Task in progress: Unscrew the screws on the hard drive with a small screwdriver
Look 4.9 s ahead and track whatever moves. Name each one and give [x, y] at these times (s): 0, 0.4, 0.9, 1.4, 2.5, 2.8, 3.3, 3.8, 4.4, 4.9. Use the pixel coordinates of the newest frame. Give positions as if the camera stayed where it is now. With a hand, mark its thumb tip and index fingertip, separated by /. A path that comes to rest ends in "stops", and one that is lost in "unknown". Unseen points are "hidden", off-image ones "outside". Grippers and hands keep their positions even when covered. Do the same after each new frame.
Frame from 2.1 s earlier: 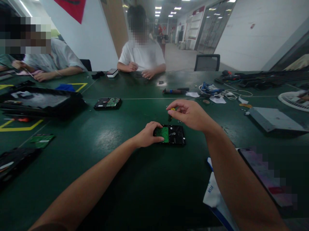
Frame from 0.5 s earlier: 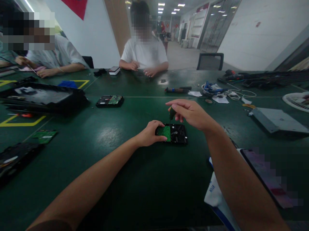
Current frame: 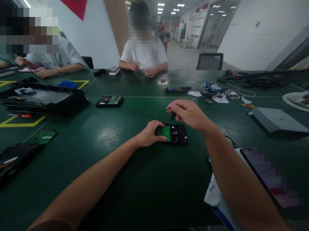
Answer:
right hand: [171, 104]/[168, 110] [169, 108]/[172, 110] [172, 104]/[166, 103] [170, 103]/[168, 109] [169, 106]/[170, 110] [170, 105]/[169, 109] [170, 107]/[173, 111] [170, 105]/[165, 107] [171, 102]/[165, 106] [171, 106]/[170, 110]

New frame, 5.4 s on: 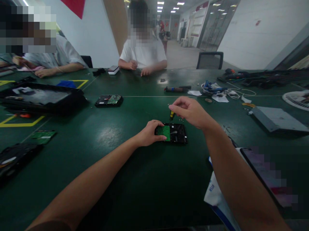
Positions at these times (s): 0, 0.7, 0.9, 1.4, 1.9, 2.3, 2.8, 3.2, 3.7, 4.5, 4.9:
right hand: [169, 106]/[172, 108] [170, 106]/[173, 107] [170, 103]/[170, 109] [170, 105]/[172, 110] [171, 103]/[169, 104] [170, 103]/[170, 109] [170, 104]/[174, 109] [172, 99]/[167, 106] [170, 104]/[172, 107] [170, 102]/[167, 108] [169, 107]/[173, 108]

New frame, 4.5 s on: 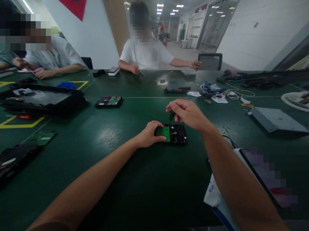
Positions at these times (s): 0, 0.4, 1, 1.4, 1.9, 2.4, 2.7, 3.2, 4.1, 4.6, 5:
right hand: [170, 104]/[167, 109] [169, 108]/[172, 109] [169, 106]/[170, 109] [170, 103]/[167, 108] [169, 104]/[170, 109] [169, 106]/[172, 109] [171, 103]/[166, 107] [170, 106]/[171, 108] [170, 102]/[169, 109] [169, 105]/[173, 108] [170, 105]/[168, 110]

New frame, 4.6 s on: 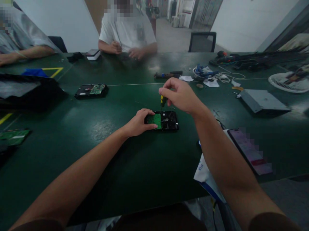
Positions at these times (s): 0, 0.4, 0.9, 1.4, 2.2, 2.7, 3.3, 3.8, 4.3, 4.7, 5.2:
right hand: [157, 88]/[163, 91] [158, 88]/[156, 94] [156, 89]/[159, 94] [156, 91]/[159, 94] [156, 91]/[163, 92] [155, 90]/[156, 93] [157, 86]/[153, 91] [155, 89]/[156, 95] [157, 91]/[162, 91] [157, 87]/[156, 91] [159, 84]/[158, 90]

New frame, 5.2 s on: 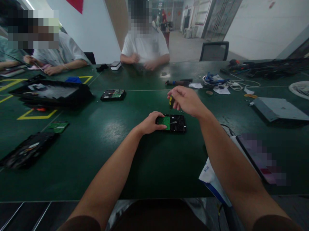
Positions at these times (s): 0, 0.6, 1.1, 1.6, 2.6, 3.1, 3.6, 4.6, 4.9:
right hand: [170, 90]/[169, 96] [169, 92]/[169, 98] [168, 96]/[173, 97] [167, 96]/[168, 98] [168, 94]/[169, 100] [166, 96]/[169, 100] [167, 96]/[170, 104] [171, 91]/[169, 101] [174, 86]/[167, 99]

